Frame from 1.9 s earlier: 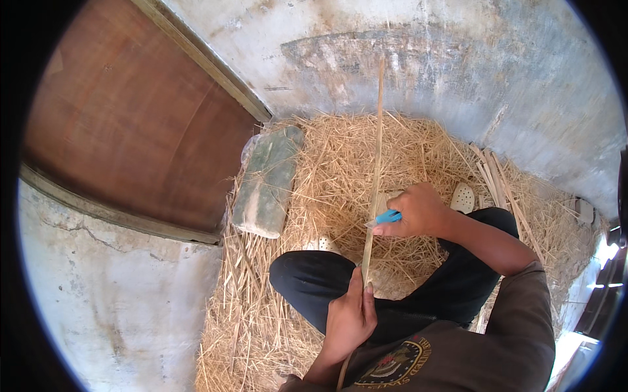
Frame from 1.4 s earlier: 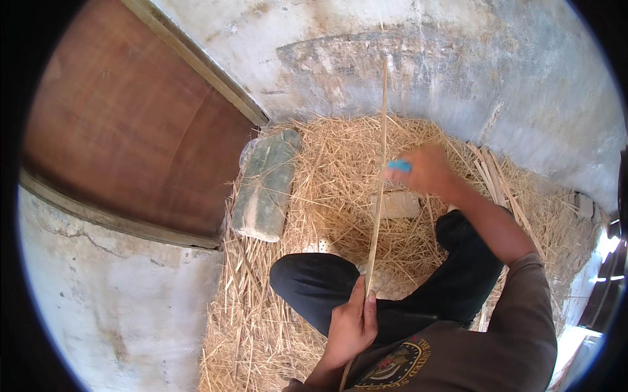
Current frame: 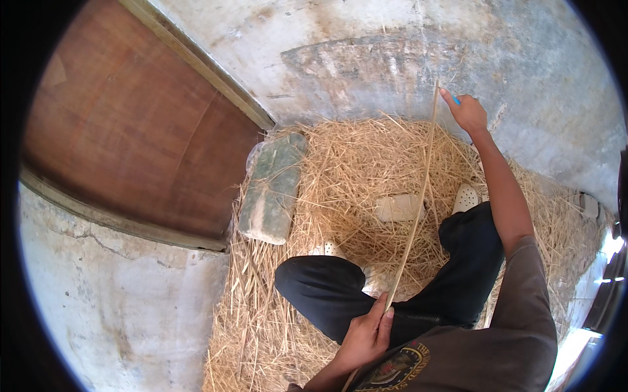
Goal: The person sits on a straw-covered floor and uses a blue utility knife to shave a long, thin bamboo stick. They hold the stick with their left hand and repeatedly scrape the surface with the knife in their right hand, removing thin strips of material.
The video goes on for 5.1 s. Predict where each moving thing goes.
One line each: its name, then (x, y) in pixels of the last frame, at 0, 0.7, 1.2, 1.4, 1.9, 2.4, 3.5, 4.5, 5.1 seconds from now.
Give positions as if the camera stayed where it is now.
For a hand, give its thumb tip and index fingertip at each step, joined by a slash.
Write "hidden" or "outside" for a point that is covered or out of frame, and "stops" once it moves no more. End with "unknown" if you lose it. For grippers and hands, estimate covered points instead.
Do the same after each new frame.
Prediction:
long thin bamboo stick: (414, 230) (376, 219) (363, 210) (365, 209) (366, 211) (373, 212) (362, 213) (384, 209) (363, 213)
blue utility knife: (456, 101) (446, 151) (383, 228) (382, 223) (381, 219) (389, 220) (384, 196) (407, 165) (386, 203)
left hand: (391, 313)/(386, 292) (362, 273)/(382, 272) (352, 258)/(367, 273) (355, 255)/(367, 273) (356, 258)/(368, 276) (361, 266)/(373, 285) (358, 267)/(369, 284) (375, 281)/(384, 289) (369, 282)/(368, 289)
right hand: (441, 90)/(459, 114) (430, 156)/(451, 160) (374, 248)/(402, 226) (372, 240)/(399, 219) (369, 238)/(397, 217) (379, 241)/(407, 218) (373, 217)/(402, 194) (390, 177)/(422, 172) (373, 226)/(405, 199)

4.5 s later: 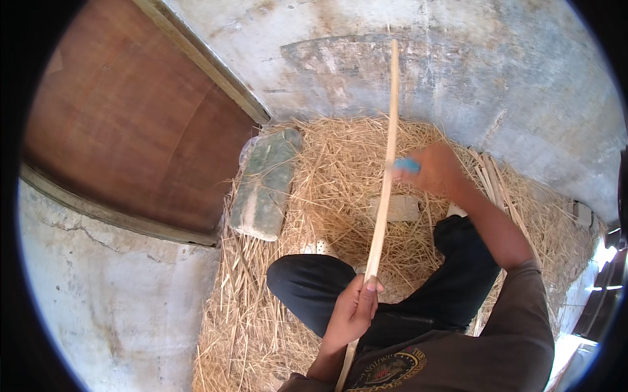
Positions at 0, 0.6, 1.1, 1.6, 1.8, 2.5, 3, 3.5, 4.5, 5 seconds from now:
long thin bamboo stick: (384, 210) (362, 213) (363, 212) (379, 212) (380, 207) (383, 216) (379, 217) (379, 217) (385, 209) (388, 212)
blue utility knife: (407, 166) (384, 204) (388, 182) (421, 141) (411, 181) (404, 180) (403, 188) (395, 223) (405, 214) (412, 170)
left hand: (372, 283)/(381, 291) (366, 284)/(364, 291) (385, 298)/(366, 289) (389, 310)/(375, 299) (338, 306)/(379, 284) (362, 293)/(370, 275) (365, 299)/(365, 279) (362, 299)/(364, 279) (365, 298)/(368, 275) (370, 304)/(369, 283)
right hand: (390, 177)/(422, 173) (371, 227)/(404, 200) (371, 202)/(405, 182) (403, 144)/(430, 153) (393, 193)/(412, 186) (390, 188)/(403, 189) (388, 206)/(418, 196) (383, 231)/(414, 214) (393, 232)/(418, 214) (395, 192)/(424, 187)

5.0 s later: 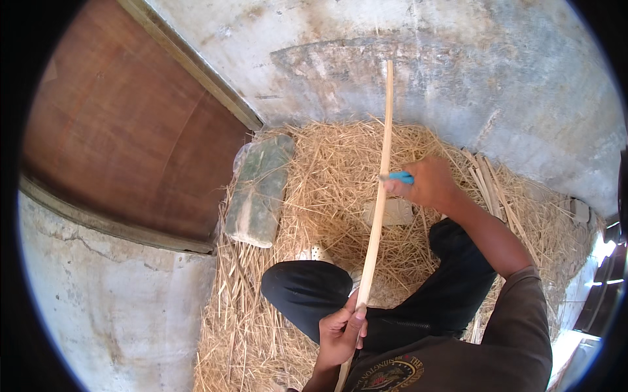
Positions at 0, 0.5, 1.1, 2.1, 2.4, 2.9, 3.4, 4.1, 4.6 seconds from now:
long thin bamboo stick: (378, 220) (380, 220) (372, 218) (377, 219) (370, 224) (360, 218) (370, 214) (409, 226) (368, 215)
blue utility knife: (401, 177) (402, 183) (398, 174) (398, 208) (389, 228) (387, 209) (387, 214) (445, 112) (423, 177)
left hand: (361, 312)/(360, 291) (358, 312)/(359, 290) (353, 310)/(365, 290) (361, 310)/(361, 289) (353, 309)/(357, 288) (347, 306)/(352, 283) (354, 309)/(357, 286) (377, 326)/(379, 305) (358, 302)/(358, 288)
right hand: (384, 200)/(414, 193) (383, 193)/(412, 189) (383, 188)/(408, 179) (386, 219)/(412, 208) (376, 242)/(399, 223) (371, 227)/(402, 208) (373, 220)/(403, 204) (428, 106)/(439, 126) (423, 147)/(411, 183)

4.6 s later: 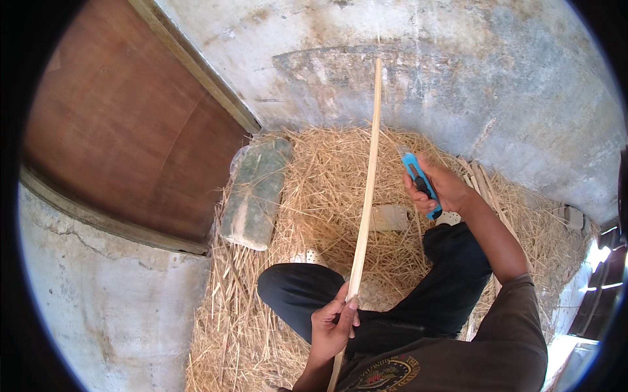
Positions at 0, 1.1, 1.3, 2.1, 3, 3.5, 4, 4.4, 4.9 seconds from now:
long thin bamboo stick: (366, 218) (361, 220) (360, 220) (355, 219) (374, 223) (375, 224) (374, 222) (406, 232) (370, 217)
blue utility knife: (420, 181) (404, 166) (403, 165) (400, 172) (395, 197) (398, 173) (400, 170) (451, 119) (395, 178)
left hand: (354, 303)/(355, 289) (353, 295)/(349, 276) (353, 297)/(348, 278) (349, 298)/(345, 278) (359, 309)/(358, 288) (359, 309)/(357, 288) (358, 315)/(356, 292) (370, 333)/(370, 311) (359, 292)/(356, 271)
right hand: (421, 152)/(409, 187) (413, 175)/(400, 167) (412, 173)/(402, 170) (410, 181)/(406, 183) (379, 216)/(407, 203) (381, 193)/(409, 183) (385, 186)/(412, 176) (436, 111)/(451, 131) (373, 176)/(372, 186)

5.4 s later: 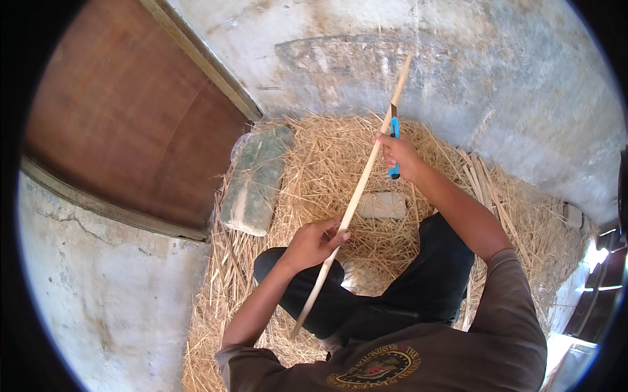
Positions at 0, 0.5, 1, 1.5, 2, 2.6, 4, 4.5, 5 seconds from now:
long thin bamboo stick: (358, 193) (361, 184) (362, 176) (362, 184) (373, 186) (374, 199) (365, 196) (375, 201) (381, 200)
blue utility knife: (394, 140) (379, 141) (384, 173) (378, 186) (395, 155) (398, 159) (384, 203) (403, 152) (413, 136)
left hand: (348, 237)/(343, 219) (363, 198)/(372, 204) (355, 183)/(359, 202) (357, 201)/(361, 219) (364, 212)/(367, 231) (366, 229)/(371, 249) (361, 237)/(367, 251) (367, 250)/(371, 266) (372, 257)/(374, 273)
right hand: (378, 135)/(375, 144) (361, 146)/(364, 156) (370, 180)/(399, 178) (364, 199)/(391, 190) (379, 172)/(408, 159) (388, 171)/(413, 162) (373, 226)/(401, 197) (386, 169)/(416, 157) (400, 134)/(426, 135)

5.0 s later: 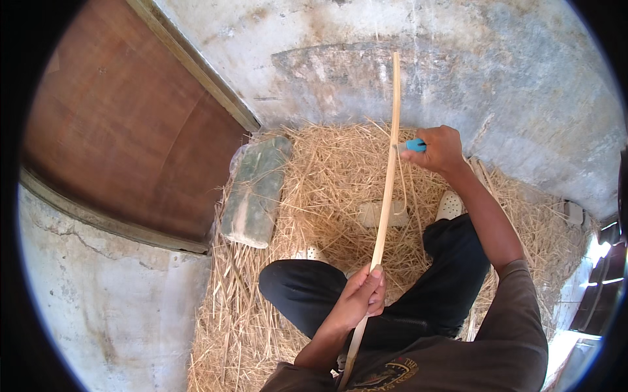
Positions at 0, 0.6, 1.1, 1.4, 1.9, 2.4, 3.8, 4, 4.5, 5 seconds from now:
long thin bamboo stick: (386, 213) (368, 212) (365, 210) (366, 212) (374, 213) (365, 210) (364, 213) (373, 216) (384, 217) (365, 214)
blue utility knife: (415, 146) (388, 223) (386, 214) (390, 199) (404, 166) (400, 202) (379, 223) (397, 174) (430, 123) (387, 224)
left hand: (379, 270)/(380, 286) (363, 262)/(374, 270) (372, 267)/(374, 269) (374, 271)/(373, 275) (378, 280)/(376, 287) (357, 266)/(364, 281) (359, 270)/(364, 286) (365, 276)/(368, 293) (370, 286)/(373, 303) (362, 274)/(374, 279)
right hand: (402, 145)/(428, 144) (377, 246)/(407, 221) (374, 237)/(403, 208) (377, 222)/(408, 195) (386, 183)/(417, 168) (385, 218)/(414, 202) (368, 244)/(399, 218) (381, 192)/(413, 178) (410, 125)/(436, 136) (377, 245)/(407, 221)

